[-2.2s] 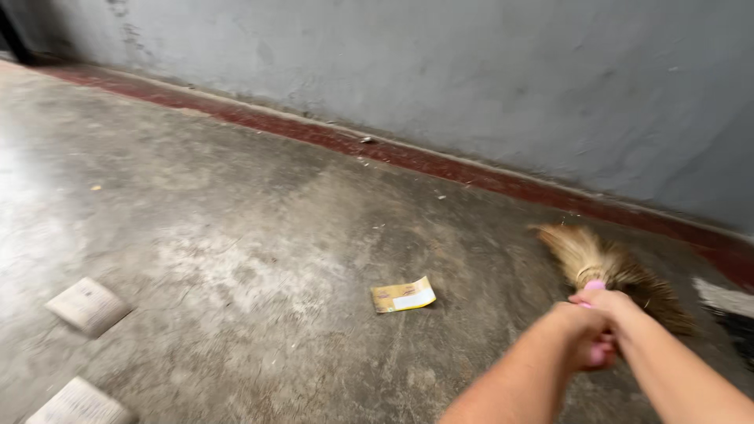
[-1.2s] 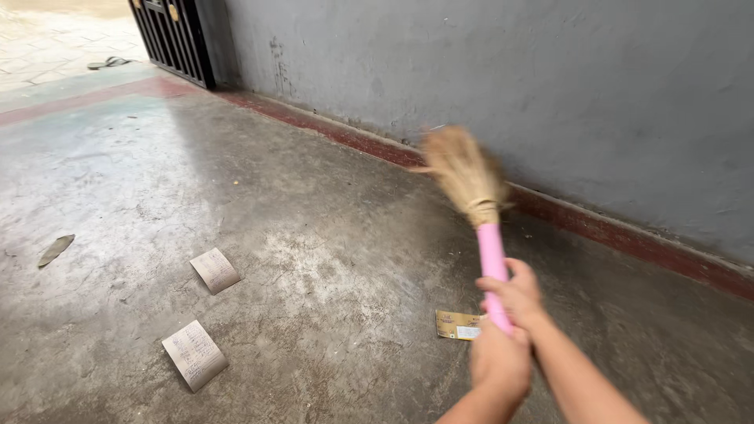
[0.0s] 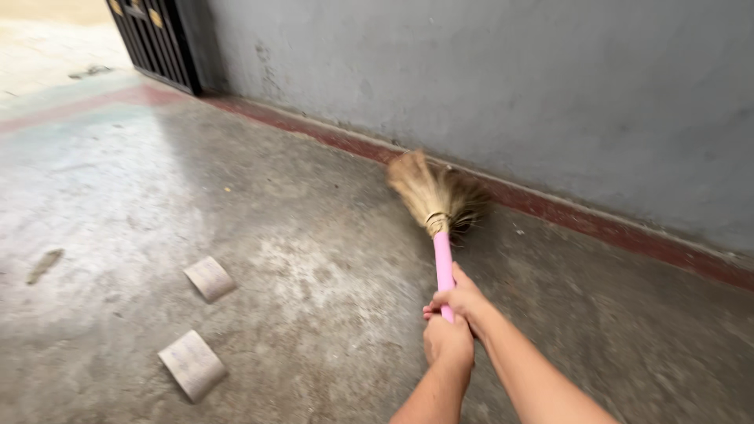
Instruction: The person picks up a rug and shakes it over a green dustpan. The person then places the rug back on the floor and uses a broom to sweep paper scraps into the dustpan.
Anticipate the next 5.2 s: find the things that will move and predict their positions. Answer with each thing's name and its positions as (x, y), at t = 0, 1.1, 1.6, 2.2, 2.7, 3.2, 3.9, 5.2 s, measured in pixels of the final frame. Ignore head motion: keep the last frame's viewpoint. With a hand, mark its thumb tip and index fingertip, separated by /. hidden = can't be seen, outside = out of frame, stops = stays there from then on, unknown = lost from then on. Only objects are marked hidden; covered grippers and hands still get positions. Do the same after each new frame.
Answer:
straw broom with pink handle: (438, 224) (454, 228) (548, 283) (396, 229) (425, 183) (420, 184) (648, 356) (506, 301)
left hand: (462, 313)/(453, 325) (453, 338)/(446, 355) (483, 364)/(473, 380) (381, 288)/(380, 307) (412, 252)/(406, 264) (388, 271)/(387, 290) outside outside
right hand: (436, 301)/(454, 262) (434, 314)/(459, 276) (481, 341)/(523, 320) (366, 277)/(382, 255) (403, 230)/(414, 225) (402, 242)/(422, 233) (575, 408)/(589, 413) (416, 383)/(483, 360)

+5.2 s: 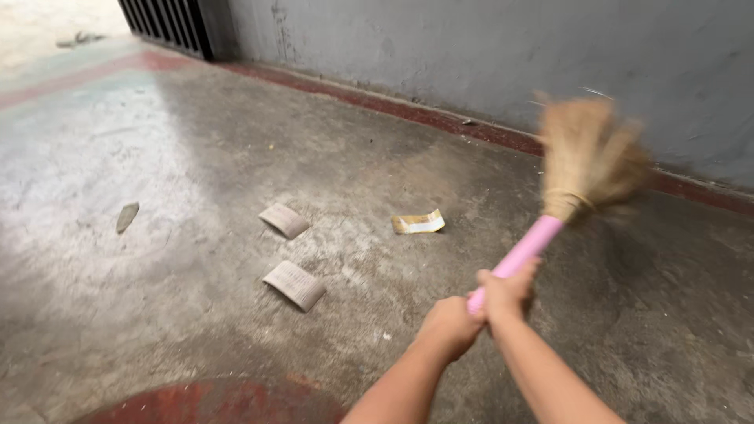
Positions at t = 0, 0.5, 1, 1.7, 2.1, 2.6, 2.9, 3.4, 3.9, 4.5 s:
straw broom with pink handle: (561, 206) (453, 241) (507, 198) (403, 234) (472, 192) (509, 257) (394, 214) (561, 228) (487, 239) (445, 190)
left hand: (488, 312)/(469, 321) (407, 327)/(394, 337) (447, 311)/(434, 325) (370, 332)/(367, 357) (421, 300)/(416, 325) (435, 335)/(421, 362) (363, 308)/(357, 339) (473, 330)/(466, 341) (441, 330)/(433, 350) (399, 295)/(396, 310)
right hand: (482, 280)/(534, 261) (409, 303)/(440, 278) (445, 280)/(483, 254) (364, 309)/(404, 273) (416, 273)/(460, 245) (443, 309)/(475, 301) (353, 292)/(387, 263) (477, 298)/(526, 280) (437, 310)/(474, 280) (403, 273)/(443, 241)

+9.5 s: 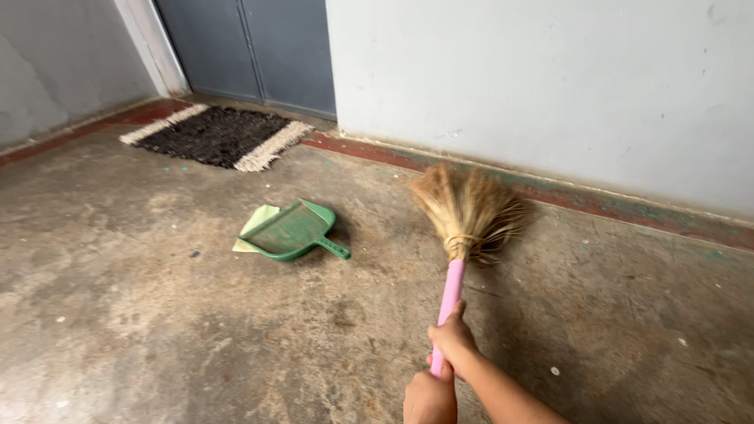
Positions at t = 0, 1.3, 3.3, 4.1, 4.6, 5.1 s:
straw broom with pink handle: (459, 249) (590, 267) (394, 282) (436, 293) (300, 294) (219, 305)
left hand: (449, 356)/(435, 383) (554, 363)/(532, 389) unknown
right hand: (433, 331)/(469, 299) (537, 335)/(583, 314) (359, 384)/(372, 373) (401, 381)/(412, 380) (250, 402)/(265, 396) outside/(237, 419)

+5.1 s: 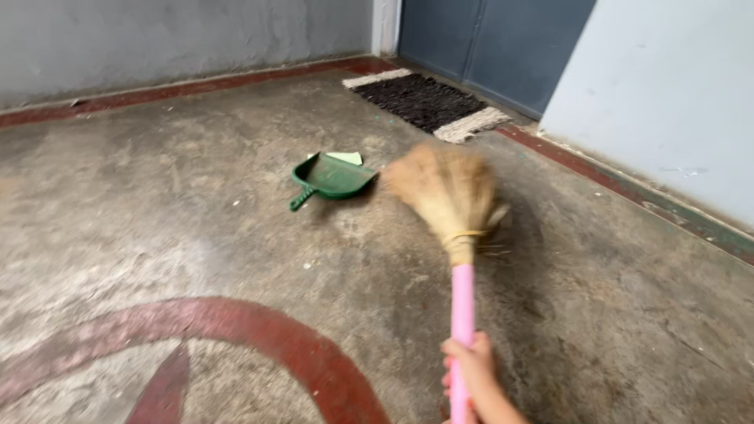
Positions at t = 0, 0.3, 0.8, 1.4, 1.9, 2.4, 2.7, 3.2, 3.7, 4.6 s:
straw broom with pink handle: (461, 249) (552, 286) (435, 262) (596, 311) (470, 287) (403, 224) (483, 184) (700, 219) (634, 247) (430, 191)
left hand: (466, 367)/(455, 393) (523, 389)/(500, 417) (409, 383)/(404, 420) outside (407, 405)/outside (406, 353)/(402, 388) (476, 289)/(472, 328) (646, 280)/(605, 297) (591, 293)/(561, 307) (437, 293)/(431, 316)
right hand: (446, 345)/(458, 342) (519, 344)/(520, 349) (406, 334)/(410, 336) (562, 371)/(563, 377) (422, 350)/(428, 353) (394, 307)/(406, 309) (481, 250)/(482, 258) (634, 258)/(637, 262) (581, 282)/(584, 286) (422, 249)/(426, 249)

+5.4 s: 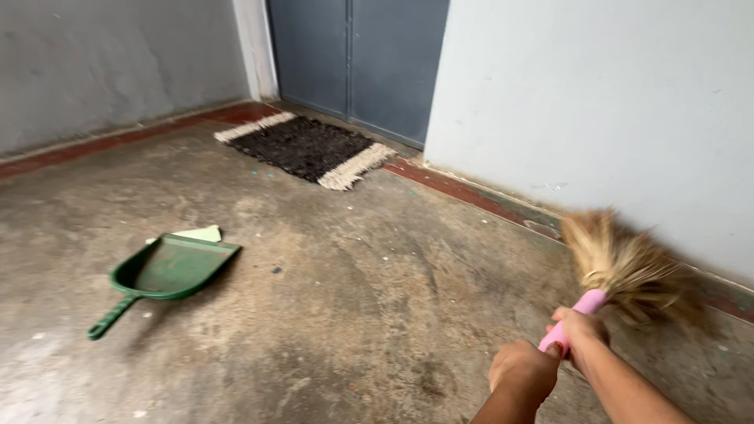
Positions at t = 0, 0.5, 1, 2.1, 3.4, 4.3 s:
straw broom with pink handle: (598, 286) (459, 231) (363, 232) (17, 377) (79, 362) (141, 307)
left hand: (559, 343)/(531, 368) (443, 304)/(436, 337) (355, 329)/(356, 364) outside outside outside
right hand: (557, 314)/(559, 318) (438, 279)/(443, 280) (351, 293)/(357, 294) outside outside outside/(179, 400)

